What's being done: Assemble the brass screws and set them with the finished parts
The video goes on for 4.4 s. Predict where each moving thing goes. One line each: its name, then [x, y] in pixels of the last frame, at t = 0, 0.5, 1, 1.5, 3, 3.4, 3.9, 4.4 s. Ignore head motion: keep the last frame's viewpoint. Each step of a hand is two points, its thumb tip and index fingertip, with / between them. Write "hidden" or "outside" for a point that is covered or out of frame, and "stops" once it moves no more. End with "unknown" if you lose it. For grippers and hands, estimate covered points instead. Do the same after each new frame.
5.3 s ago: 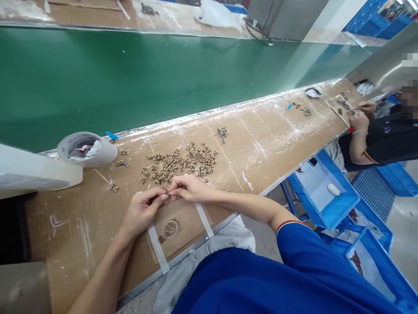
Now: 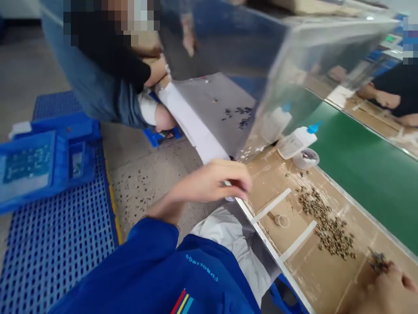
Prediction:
thin wooden toothpick: hidden hidden hidden [292, 217] [304, 218] [325, 215] [317, 213] [317, 213]
left hand: [251, 195]/[246, 196] [325, 207]/[322, 202] [314, 212]/[312, 209] [312, 205]/[307, 202] [310, 210]/[306, 207] [305, 212]/[303, 211] stops
right hand: [383, 255]/[377, 272] [367, 236]/[339, 225] [417, 256]/[397, 260] [291, 226]/[284, 213] [311, 215]/[302, 218] [336, 216]/[329, 217] [327, 214]/[322, 215] [326, 213]/[319, 215]

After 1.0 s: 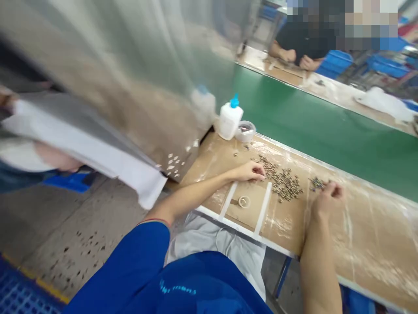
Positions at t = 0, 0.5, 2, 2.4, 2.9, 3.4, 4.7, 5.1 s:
thin wooden toothpick: hidden [249, 196] [257, 192] [272, 179] [267, 180] [267, 180] [266, 180] [254, 194]
right hand: [329, 177]/[323, 184] [250, 207]/[243, 195] [261, 188]/[257, 193] [278, 177]/[275, 179] [273, 178]/[271, 179] [272, 178]/[269, 180] [271, 179]/[268, 182] [259, 194]/[258, 197]

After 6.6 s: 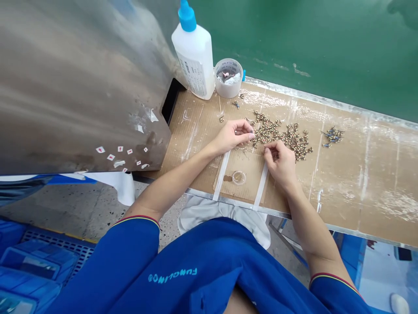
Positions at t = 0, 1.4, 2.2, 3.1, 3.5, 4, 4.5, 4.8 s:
small blue-grey screw stem: [254, 134] [257, 144] [257, 146] stops
small brass screw cap: hidden [260, 148] [253, 158] stops
left hand: [260, 139]/[250, 135] [259, 148]/[255, 147] [257, 149]/[255, 150] [255, 150]/[254, 152] stops
right hand: [265, 150]/[263, 150] [260, 150]/[256, 151] [258, 154]/[254, 156] [256, 156]/[253, 158] stops

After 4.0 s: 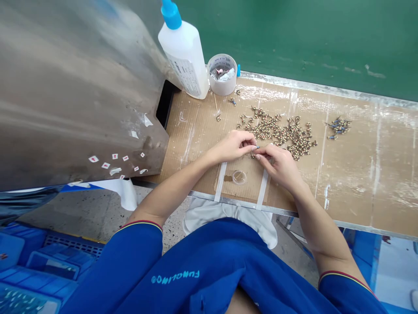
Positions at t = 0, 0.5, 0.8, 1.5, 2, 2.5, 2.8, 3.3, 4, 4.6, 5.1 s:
left hand: [254, 148]/[254, 150] [253, 148]/[254, 150] [252, 148]/[254, 150] [253, 154]/[253, 153] [252, 158]/[252, 155] [253, 147]/[253, 148] [257, 148]/[256, 148] [251, 146]/[254, 146] [253, 154]/[253, 153] stops
right hand: [256, 155]/[253, 157] [256, 156]/[253, 158] [256, 155]/[253, 157] [258, 152]/[255, 155] [259, 153]/[255, 155] [272, 141]/[270, 142] [271, 140]/[269, 142] [249, 165]/[246, 164] [238, 172]/[236, 172] [237, 176]/[236, 180] [245, 168]/[245, 172]

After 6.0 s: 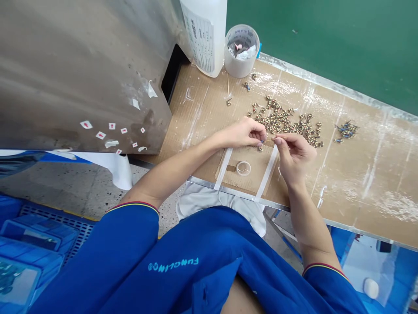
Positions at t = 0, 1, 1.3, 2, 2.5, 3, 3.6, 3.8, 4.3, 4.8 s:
small brass screw cap: [260, 148] [260, 148] [260, 148] [260, 148] [260, 148] [266, 143] [267, 143] [274, 138] [270, 140] [269, 141]
thin wooden toothpick: [271, 140] [269, 140] [269, 139] [243, 168] hidden hidden hidden hidden hidden hidden
right hand: [276, 136]/[274, 140] [273, 140]/[270, 143] [278, 138]/[276, 139] [245, 168]/[240, 170] [267, 144]/[263, 144] [266, 144]/[265, 146] [268, 144]/[265, 145] [272, 139]/[272, 139] [269, 140]/[269, 140] [268, 142]/[268, 143]

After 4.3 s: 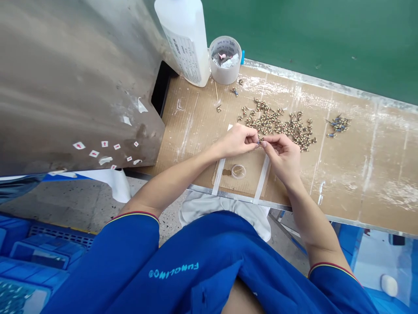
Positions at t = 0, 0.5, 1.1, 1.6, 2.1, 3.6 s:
left hand: [254, 146]/[253, 148] [257, 145]/[254, 148] [254, 145]/[250, 149] [257, 145]/[254, 147] [253, 143]/[249, 149] [254, 145]/[244, 150]

